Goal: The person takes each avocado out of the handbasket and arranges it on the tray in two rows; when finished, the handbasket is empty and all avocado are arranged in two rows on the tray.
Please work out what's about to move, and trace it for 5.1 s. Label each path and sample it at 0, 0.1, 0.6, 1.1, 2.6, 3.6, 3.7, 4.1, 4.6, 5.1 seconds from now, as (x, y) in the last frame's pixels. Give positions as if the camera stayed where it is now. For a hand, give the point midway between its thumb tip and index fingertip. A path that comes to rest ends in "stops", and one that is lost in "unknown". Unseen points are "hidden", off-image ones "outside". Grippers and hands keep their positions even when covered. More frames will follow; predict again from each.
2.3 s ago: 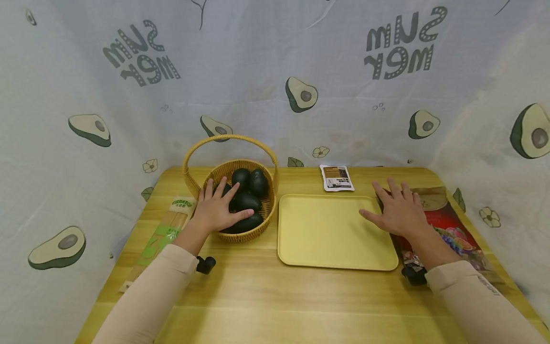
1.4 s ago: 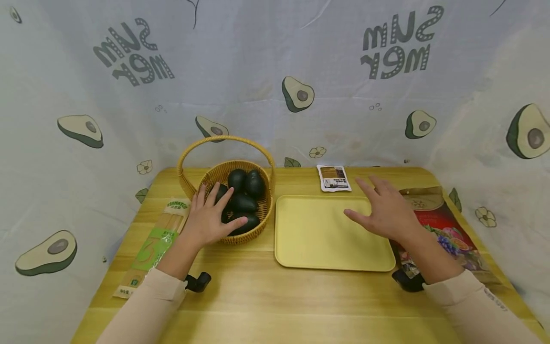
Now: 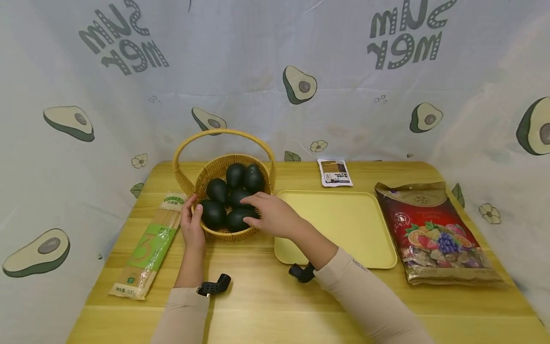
dark green avocado: (241, 219) (240, 218) (238, 220) (237, 218) (292, 202) (287, 197) stops
right hand: (252, 214) (248, 215) (242, 220) (242, 218) (304, 193) stops

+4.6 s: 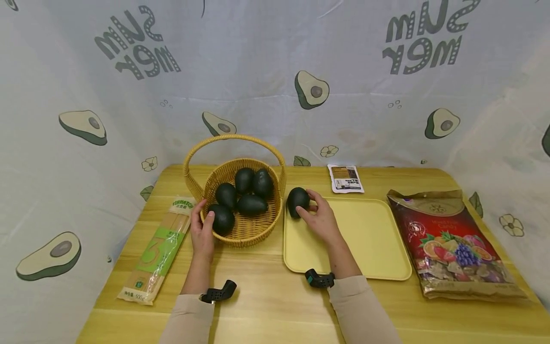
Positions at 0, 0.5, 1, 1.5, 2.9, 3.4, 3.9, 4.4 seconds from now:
right hand: (312, 199) (310, 200) (311, 200) (309, 200) (254, 205) (250, 205) stops

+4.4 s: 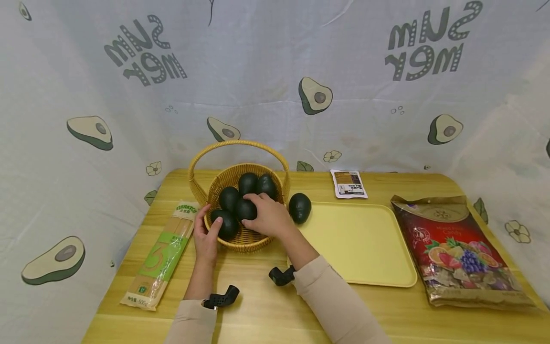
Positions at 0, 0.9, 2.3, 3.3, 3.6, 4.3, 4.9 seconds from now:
dark green avocado: (247, 210) (276, 202) (342, 209) stops
right hand: (252, 210) (287, 202) (354, 204) (355, 203) (357, 203) (346, 196) (287, 212)

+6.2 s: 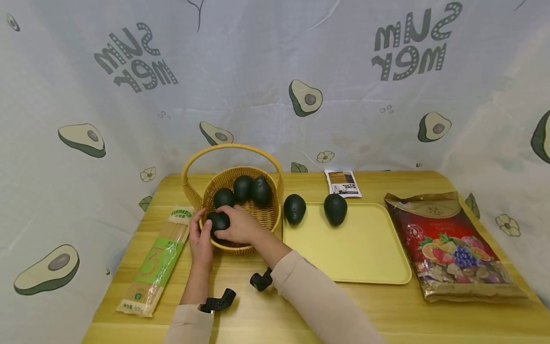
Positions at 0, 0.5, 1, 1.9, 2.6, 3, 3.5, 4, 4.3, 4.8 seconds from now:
dark green avocado: (218, 224) (221, 212) (235, 209) (303, 199) (359, 197) (385, 205) (385, 210) stops
right hand: (224, 223) (227, 211) (241, 208) (311, 201) (372, 196) (397, 203) (397, 209) (393, 209) (393, 207) (382, 198)

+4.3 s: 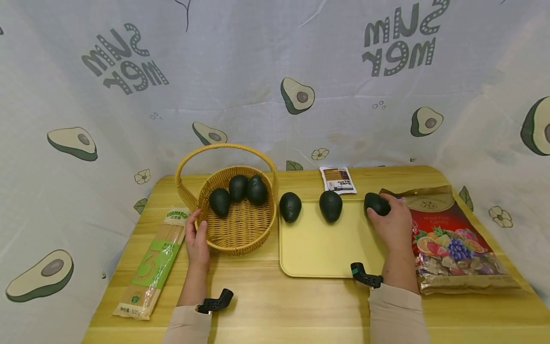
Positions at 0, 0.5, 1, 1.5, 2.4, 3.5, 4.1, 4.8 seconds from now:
right hand: (388, 202) (376, 193) (340, 195) (298, 211) (231, 207) (221, 205) (218, 194) (229, 194)

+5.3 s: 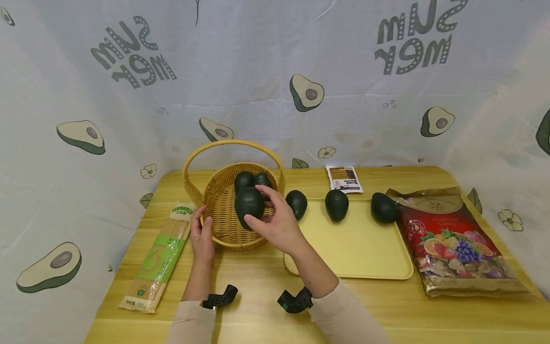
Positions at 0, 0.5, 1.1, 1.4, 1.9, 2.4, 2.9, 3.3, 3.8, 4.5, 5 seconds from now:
dark green avocado: (249, 206) (282, 212) (296, 228) (295, 241) (296, 247) (297, 252) (298, 252) (296, 257) stops
right hand: (259, 203) (290, 206) (304, 223) (302, 236) (303, 243) (303, 246) (304, 242) (304, 238) (301, 228) (262, 218) (255, 183)

